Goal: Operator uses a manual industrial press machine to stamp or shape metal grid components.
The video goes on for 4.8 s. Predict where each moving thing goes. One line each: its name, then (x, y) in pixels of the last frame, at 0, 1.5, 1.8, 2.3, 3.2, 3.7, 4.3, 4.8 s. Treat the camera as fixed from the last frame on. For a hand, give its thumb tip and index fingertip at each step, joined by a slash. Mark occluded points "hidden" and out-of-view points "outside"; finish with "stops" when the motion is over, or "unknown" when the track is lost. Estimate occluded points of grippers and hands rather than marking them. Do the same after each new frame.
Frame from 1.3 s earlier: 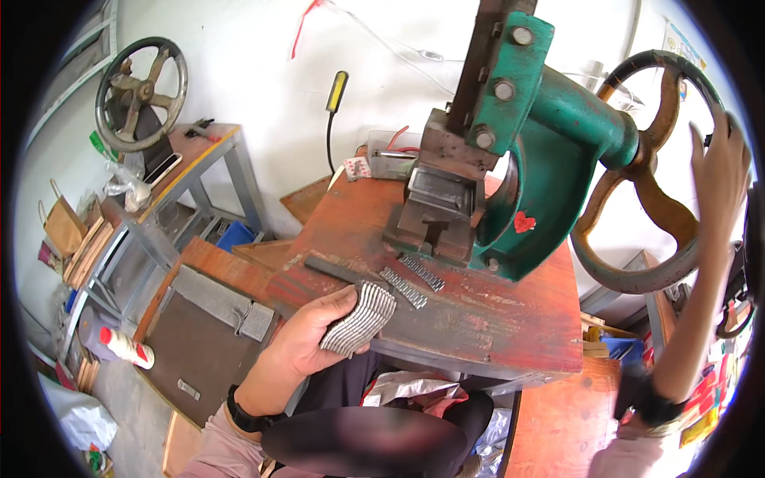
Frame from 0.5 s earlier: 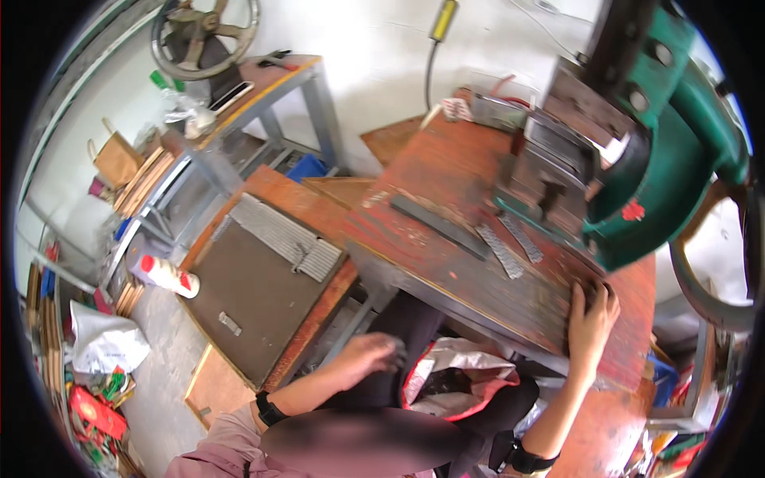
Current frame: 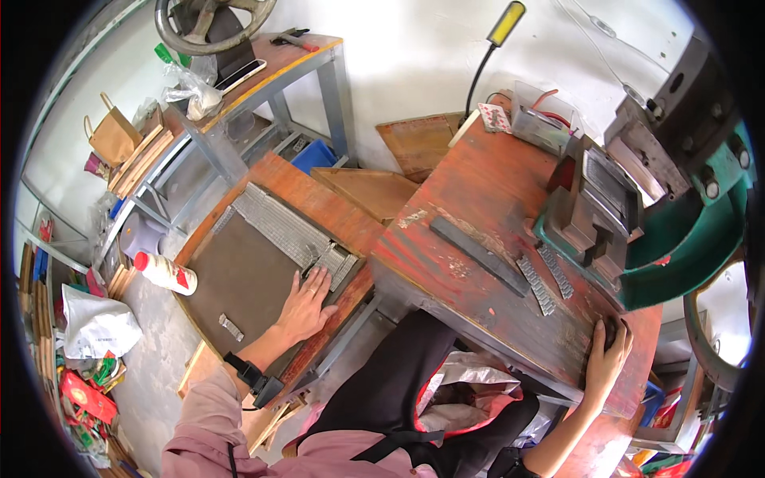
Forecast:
flat dark metal bar: (479, 256) (479, 256) (479, 256) (479, 256) (479, 256) (583, 181) (586, 180) (590, 184)
stack of metal link bands: (331, 265) (601, 350) (591, 345) (589, 342) (613, 182) stops
left hand: (334, 309)/(327, 277) (556, 344)/(597, 311) (551, 345)/(592, 300) (554, 342)/(595, 299) (493, 222)/(489, 174) (553, 176)/(553, 151) (577, 177)/(560, 142) (583, 187)/(569, 152)
right hand: (603, 325)/(616, 317) (571, 362)/(614, 313) (569, 357)/(595, 322) (576, 354)/(605, 320) (610, 233)/(645, 219) (612, 343)/(626, 338) (612, 344)/(621, 340) unknown

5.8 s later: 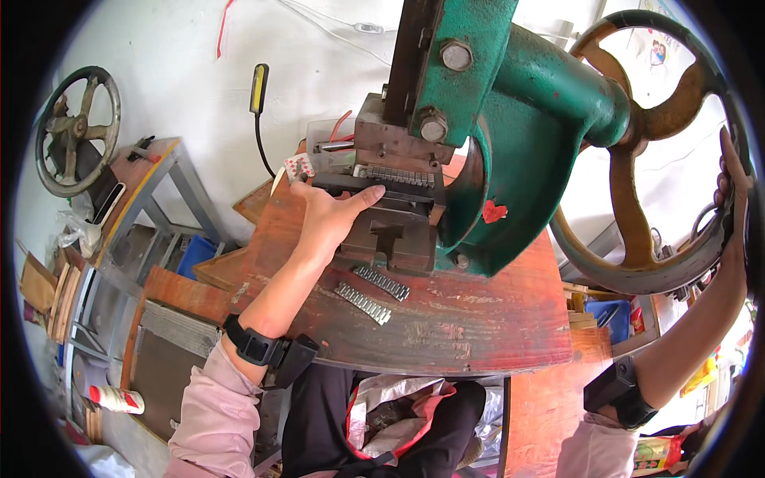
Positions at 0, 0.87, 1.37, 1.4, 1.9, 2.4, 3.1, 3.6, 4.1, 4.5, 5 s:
large spoked press handwheel: (648, 146) (647, 146) (651, 147) (652, 147) (653, 152) (663, 168) (562, 210) stops
flat dark metal bar: (368, 189) (372, 203) (304, 315) stops
stack of metal link bands: (396, 176) (396, 176) (396, 176) (396, 176) (411, 194) (334, 374) (376, 434) hidden hidden hidden hidden
left hand: (376, 189)/(322, 175) (359, 220)/(337, 184) (342, 262)/(346, 222) (359, 247)/(365, 209) (405, 213)/(407, 184) (309, 337)/(347, 338) (367, 416)/(383, 424) (238, 360)/(228, 352) (237, 356)/(228, 347) (232, 355)/(219, 344) (238, 355)/(225, 348)
right hand: (728, 166)/(721, 191) (694, 64)/(708, 87) unknown

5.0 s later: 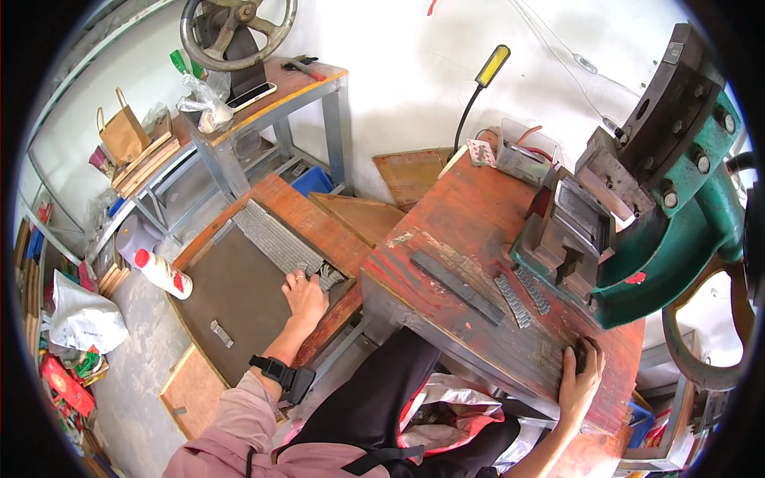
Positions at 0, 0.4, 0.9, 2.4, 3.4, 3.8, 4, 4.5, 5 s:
flat dark metal bar: (457, 287) (457, 287) (457, 287) (457, 287) (457, 287) (461, 274) (557, 215) (570, 209) (575, 208)
stack of metal link bands: (323, 276) (324, 278) (426, 315) (534, 350) (581, 202) (587, 206) stops
left hand: (324, 294)/(314, 281) (324, 294)/(314, 284) (405, 327)/(412, 298) (495, 351)/(524, 316) (541, 197)/(531, 139) (434, 273)/(447, 251) (513, 210)/(524, 184) (554, 205)/(544, 177) (555, 205)/(547, 178)
right hand: (572, 352)/(584, 341) (573, 351)/(584, 341) (566, 350)/(580, 340) (523, 363)/(546, 333) (582, 218)/(611, 209) (574, 307)/(601, 292) (575, 354)/(590, 346) (571, 356)/(582, 349) (572, 357)/(581, 351)

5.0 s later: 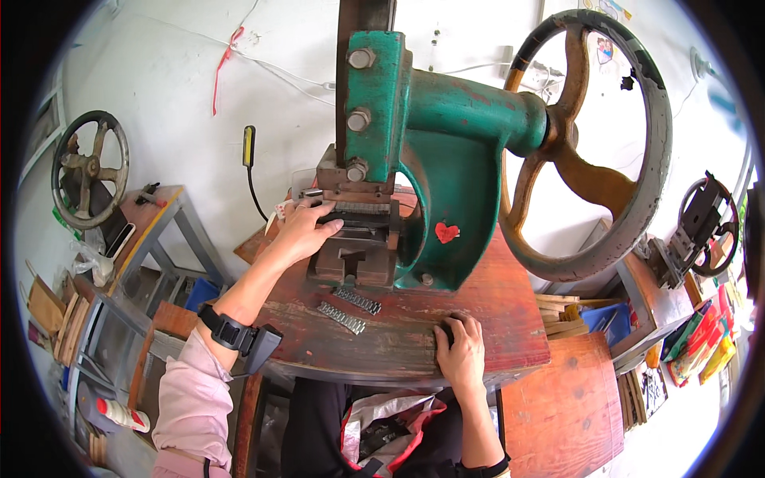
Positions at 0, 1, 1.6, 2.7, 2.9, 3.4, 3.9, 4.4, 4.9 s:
large spoked press handwheel: (580, 143) (582, 144) (584, 143) (589, 146) (591, 144) (586, 148) (572, 152) (557, 156) (557, 156)
flat dark metal bar: (353, 217) (341, 222) (342, 221) (306, 315) stops
stack of metal link bands: (361, 207) (361, 207) (361, 207) (361, 207) (361, 207) (370, 225) (363, 436) hidden hidden
left hand: (342, 224)/(333, 205) (344, 226)/(315, 214) (346, 224)/(337, 212) (296, 325)/(284, 300) (346, 258)/(345, 229) (363, 236)/(362, 214) (355, 421)/(371, 428) (254, 398)/(255, 395) (220, 380)/(207, 378)
right hand: (442, 329)/(450, 320) (640, 177)/(646, 195) (652, 167)/(651, 181) (624, 67)/(645, 64) (609, 43)/(635, 37) (612, 51)/(638, 50) unknown

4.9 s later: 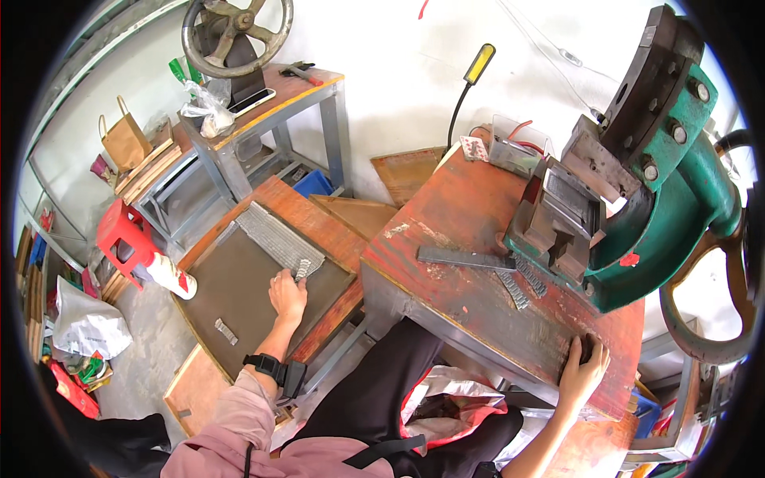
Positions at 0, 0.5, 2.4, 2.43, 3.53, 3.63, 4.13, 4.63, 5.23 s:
stack of metal link bands: hidden hidden (318, 266) (319, 269) (354, 240) (405, 258) (556, 328) (555, 330) (551, 334)
single metal link band: (301, 270) (325, 276) (328, 296) stops
left hand: (303, 280)/(290, 272) (328, 290)/(323, 282) (318, 286)/(309, 266) (319, 289)/(311, 269) (348, 255)/(355, 229) (398, 269)/(407, 238) (539, 333)/(556, 308) (532, 333)/(552, 313) (528, 340)/(560, 302)
right hand: (580, 341)/(590, 337) (580, 343)/(589, 340) (582, 344)/(589, 341) (582, 343)/(589, 341) (567, 335)/(576, 336) (566, 334)/(576, 335) (566, 340)/(574, 332) (549, 347)/(580, 317) (547, 355)/(575, 326)

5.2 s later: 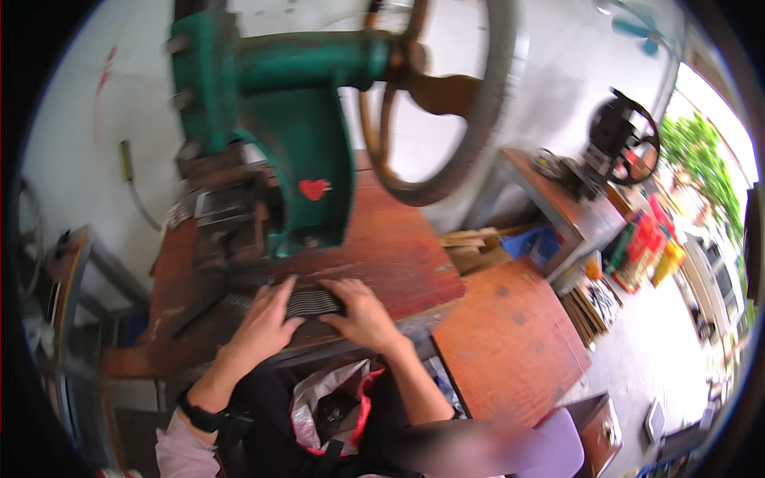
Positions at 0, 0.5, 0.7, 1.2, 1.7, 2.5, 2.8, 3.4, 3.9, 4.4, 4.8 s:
stack of metal link bands: (311, 302) (311, 308) (312, 307) (313, 308) hidden hidden hidden (335, 291) (316, 304) (229, 194) (232, 200)
left hand: (300, 322)/(292, 275) (309, 327)/(296, 283) (309, 326)/(295, 282) (312, 325)/(300, 283) (334, 297)/(317, 263) (340, 285)/(322, 259) (341, 285)/(324, 262) (331, 306)/(320, 274) (308, 321)/(299, 287) (222, 201)/(175, 164) (199, 289)/(180, 267)

